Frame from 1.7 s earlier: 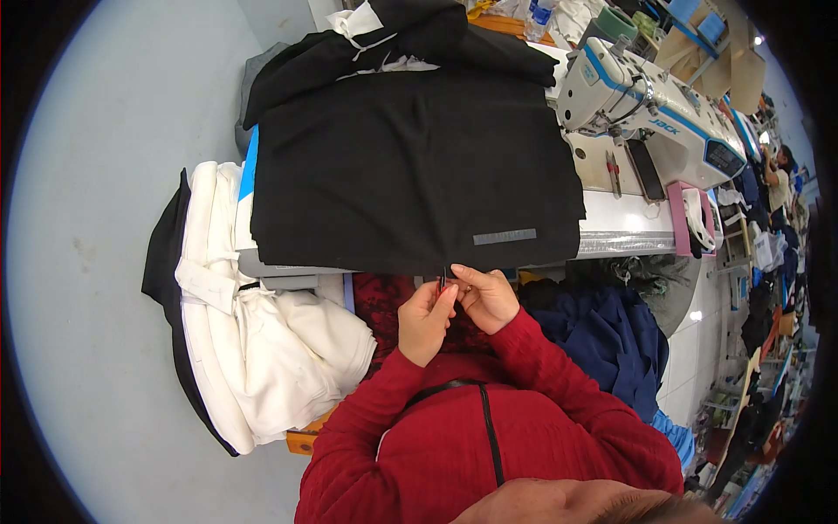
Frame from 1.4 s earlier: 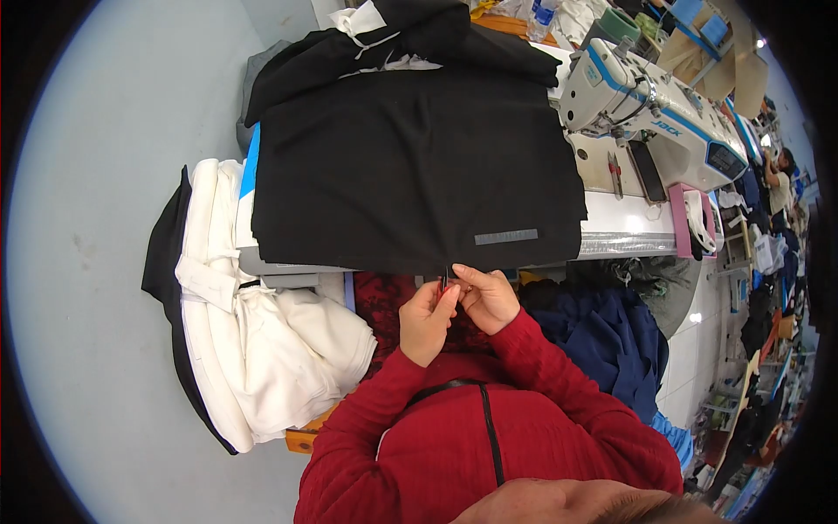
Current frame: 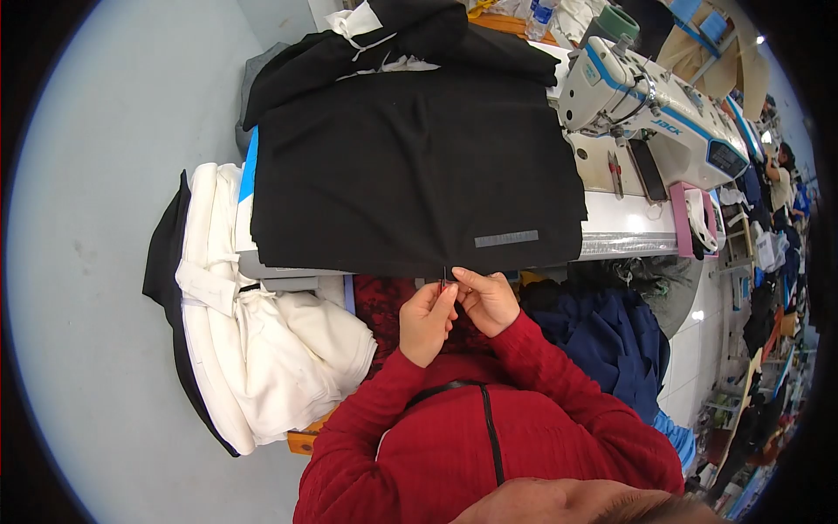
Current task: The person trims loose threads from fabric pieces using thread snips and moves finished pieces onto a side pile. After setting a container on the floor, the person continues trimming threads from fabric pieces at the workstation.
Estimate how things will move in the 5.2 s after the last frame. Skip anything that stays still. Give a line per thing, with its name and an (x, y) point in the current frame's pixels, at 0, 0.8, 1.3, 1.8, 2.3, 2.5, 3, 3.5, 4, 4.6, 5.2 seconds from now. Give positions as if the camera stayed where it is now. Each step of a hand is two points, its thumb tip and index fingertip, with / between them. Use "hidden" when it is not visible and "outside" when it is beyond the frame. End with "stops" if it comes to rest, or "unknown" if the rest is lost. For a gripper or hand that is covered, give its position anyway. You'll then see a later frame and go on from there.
red-handled thread snips: (443, 286) (444, 285) (445, 285) (444, 284) (401, 278) (398, 271) (371, 308) (331, 304) (361, 274) (354, 268) (326, 249)
black fabric piece with grey label: (419, 178) (422, 177) (423, 178) (422, 176) (452, 175) (450, 174) (415, 178) (424, 175) (448, 166) stops
left hand: (451, 288)/(456, 292) (453, 291)/(456, 295) (453, 289)/(458, 294) (453, 290)/(457, 291) (412, 269)/(409, 258) (410, 265)/(409, 258) (388, 300)/(385, 288) (351, 292)/(343, 280) (376, 265)/(364, 243) (372, 264)/(358, 243) (340, 236)/(331, 229)
right hand: (462, 269)/(455, 275) (465, 269)/(458, 275) (465, 270)/(459, 275) (465, 270)/(459, 275) (473, 269)/(463, 272) (468, 274)/(457, 268) (424, 252)/(410, 242) (392, 260)/(381, 253) (471, 232)/(452, 231) (421, 244)/(409, 247) (428, 242)/(413, 241)

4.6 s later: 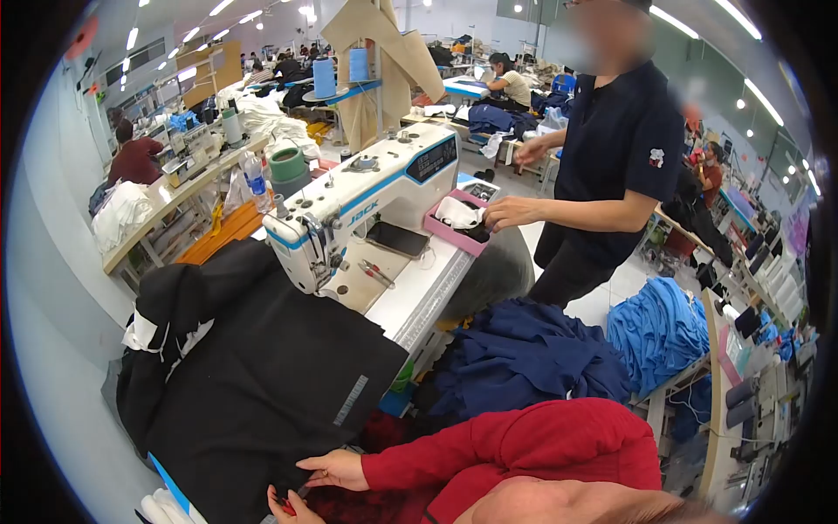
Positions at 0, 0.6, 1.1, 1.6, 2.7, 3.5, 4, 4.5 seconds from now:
red-handled thread snips: (285, 504) (260, 507) (229, 467) (226, 465) (318, 490) (313, 486) stops
black fabric piece with grey label: (268, 400) (267, 398) (269, 394) (260, 398) (251, 431) stops
left hand: (291, 494)/(271, 488) (258, 493)/(251, 492) (240, 466)/(233, 468) (233, 462)/(229, 463) (325, 491)/(335, 491) (318, 485)/(329, 486) stops

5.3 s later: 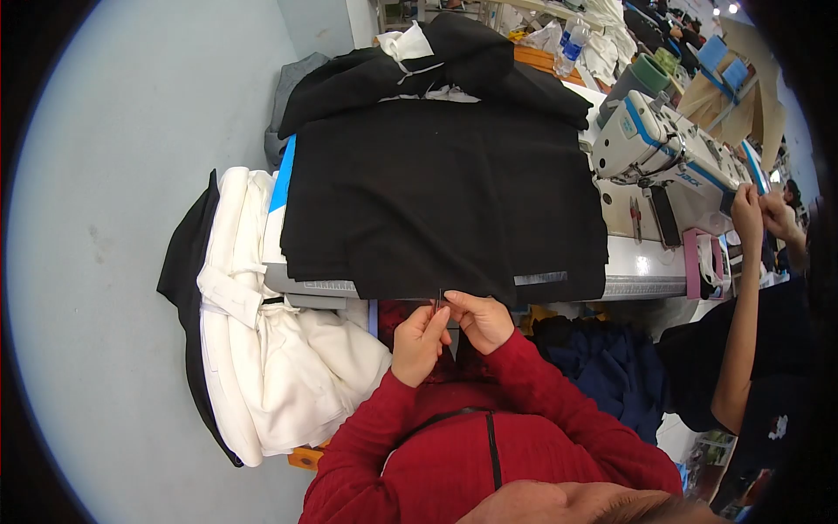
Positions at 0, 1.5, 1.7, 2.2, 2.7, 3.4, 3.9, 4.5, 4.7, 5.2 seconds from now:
red-handled thread snips: (436, 307) (412, 327) (425, 319) (399, 288) (418, 288) (332, 352) (180, 285) (108, 237) (114, 231) (76, 182)
black fabric piece with grey label: (445, 208) (482, 207) (484, 206) (492, 205) (497, 202) (459, 304) hidden (172, 320) (181, 318) (158, 310)
left hand: (443, 311)/(448, 320) (435, 322)/(434, 322) (449, 313)/(448, 313) (425, 277)/(424, 279) (443, 281)/(440, 282) (383, 331)/(375, 317) unknown
right hand: (456, 293)/(444, 296) (600, 262)/(605, 264) (603, 262)/(608, 266) (599, 258)/(610, 259) (611, 257)/(614, 261) (597, 282)/(605, 271) (572, 240)/(586, 223) (569, 243)/(570, 236) stops

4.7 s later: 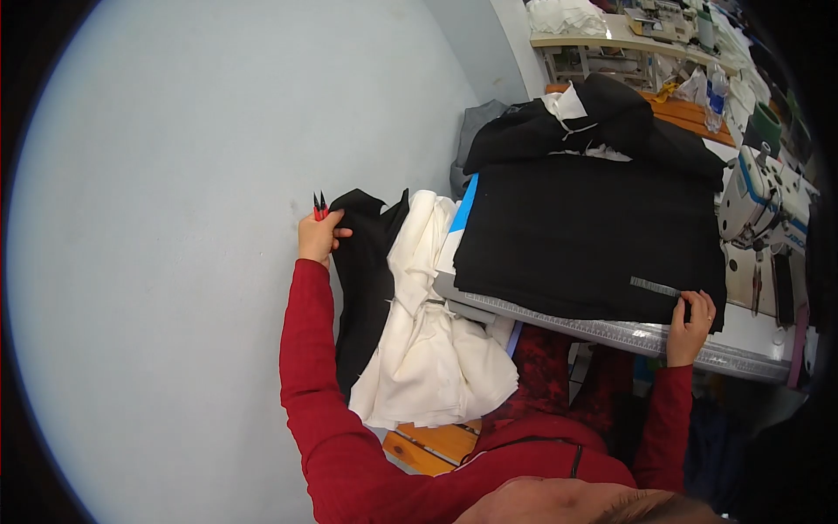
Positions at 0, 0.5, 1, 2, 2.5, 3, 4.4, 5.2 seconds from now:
red-handled thread snips: (319, 210) (305, 168) (242, 97) (196, 308) (287, 390) (252, 343) (509, 266) (615, 301)
black fabric piece with grey label: (363, 282) (362, 260) (363, 158) (336, 303) (375, 358) (314, 354) (488, 243) (488, 243)
left hand: (341, 211)/(335, 217) (333, 167)/(333, 171) (260, 86)/(261, 81) (208, 297)/(212, 278) (323, 381)/(305, 364) (272, 324)/(274, 324) (517, 273)/(517, 267) (613, 300)/(615, 295)
right hand: (684, 302)/(686, 296) (683, 302)/(685, 296) (683, 302)/(685, 296) (488, 347)/(475, 327) (471, 345)/(459, 333) (586, 277)/(584, 265) (685, 316)/(692, 303) (690, 307)/(693, 311)

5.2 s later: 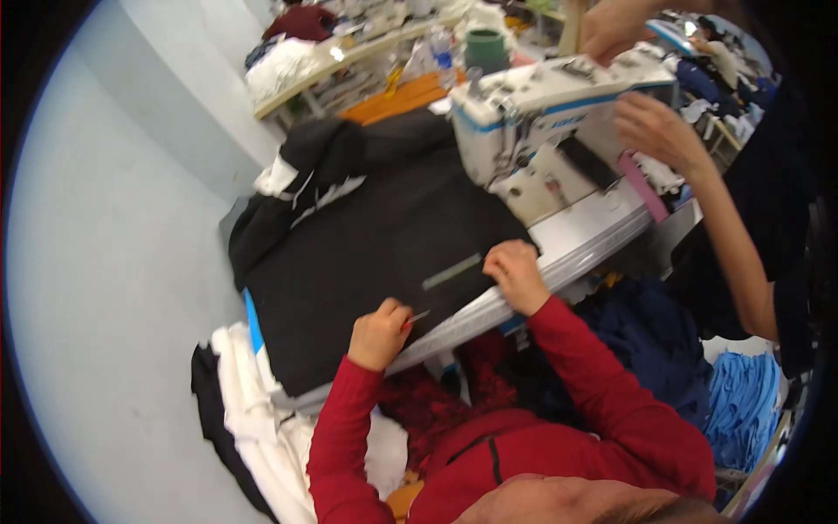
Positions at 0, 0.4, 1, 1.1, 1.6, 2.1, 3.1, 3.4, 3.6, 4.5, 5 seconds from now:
red-handled thread snips: (411, 321) (442, 308) (420, 291) (418, 289) (430, 303) (408, 312) (422, 368) (426, 383) (427, 379) (423, 371) (422, 369)
black fabric piece with grey label: (382, 269) (386, 265) (390, 263) (389, 265) (382, 274) (380, 271) (379, 288) (372, 288) stops
left hand: (409, 321)/(407, 316) (445, 312)/(438, 303) (441, 301)/(434, 301) (441, 298)/(434, 300) (434, 306)/(427, 301) (399, 318)/(396, 301) (392, 391)/(381, 374) (433, 383)/(431, 373) (434, 378)/(432, 372) (430, 370)/(431, 366) (429, 369)/(431, 366)
right hand: (488, 268)/(493, 268) (485, 264)/(490, 265) (471, 278)/(478, 270) (461, 291)/(466, 275) (458, 282)/(454, 280) (475, 277)/(471, 274) (429, 337)/(421, 339) (425, 346)/(421, 348) (422, 348)/(418, 349) (425, 349)/(422, 357) (425, 350)/(423, 355)

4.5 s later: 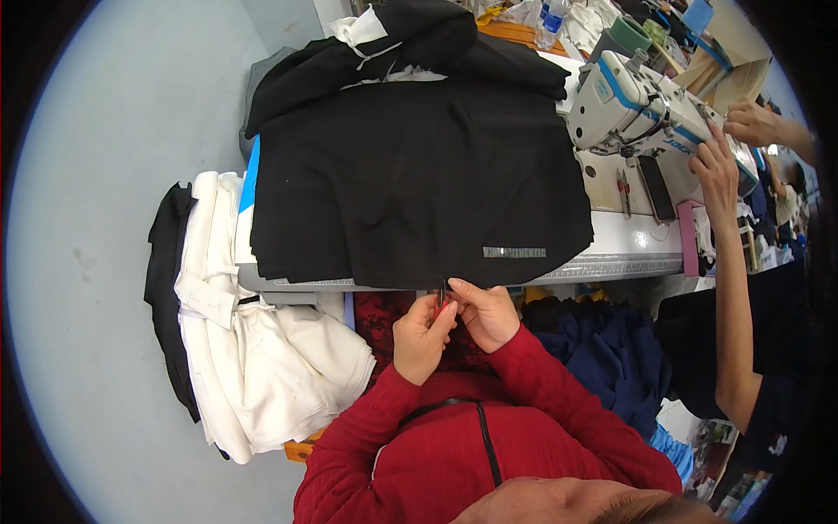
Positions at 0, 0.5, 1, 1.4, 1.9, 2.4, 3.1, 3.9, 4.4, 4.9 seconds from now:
red-handled thread snips: (441, 303) (442, 300) (444, 298) (445, 298) (447, 299) (448, 298) (395, 318) (419, 239) stops
black fabric piece with grey label: (422, 187) (421, 188) (422, 188) (423, 188) (424, 188) (425, 187) (459, 189) (479, 187) stops
left hand: (452, 305)/(450, 301) (452, 305)/(451, 300) (453, 304)/(453, 301) (452, 303)/(454, 302) (455, 304)/(455, 300) (455, 303)/(457, 301) (421, 310)/(416, 294) (424, 230)/(423, 217) (326, 256)/(323, 249) (350, 247)/(349, 238)
right hand: (459, 280)/(451, 288) (460, 281)/(453, 285) (460, 281)/(453, 285) (460, 281)/(456, 280) (460, 283)/(456, 283) (463, 282)/(457, 285) (488, 280)/(477, 280) (527, 312)/(529, 308) (735, 286)/(730, 276) (769, 173)/(764, 161)

